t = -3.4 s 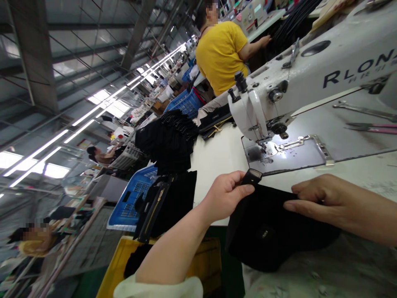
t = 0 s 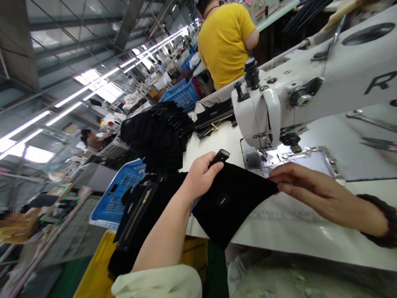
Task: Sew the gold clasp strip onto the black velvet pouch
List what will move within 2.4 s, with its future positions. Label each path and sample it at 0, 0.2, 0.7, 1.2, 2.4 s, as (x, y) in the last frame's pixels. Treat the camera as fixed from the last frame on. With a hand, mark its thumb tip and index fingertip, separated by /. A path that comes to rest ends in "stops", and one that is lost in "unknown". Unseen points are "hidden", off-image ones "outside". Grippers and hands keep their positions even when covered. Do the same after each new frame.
black velvet pouch with clasp tab: (230, 197) (231, 199) (235, 204) (237, 206) (247, 222)
left hand: (223, 162)/(223, 165) (224, 163)/(224, 166) (227, 167)/(222, 172) (231, 169)/(227, 175) (250, 179)/(240, 179)
right hand: (274, 186)/(265, 183) (270, 193)/(263, 186) (271, 199)/(277, 199) (277, 200)/(271, 206) (269, 196)/(288, 206)

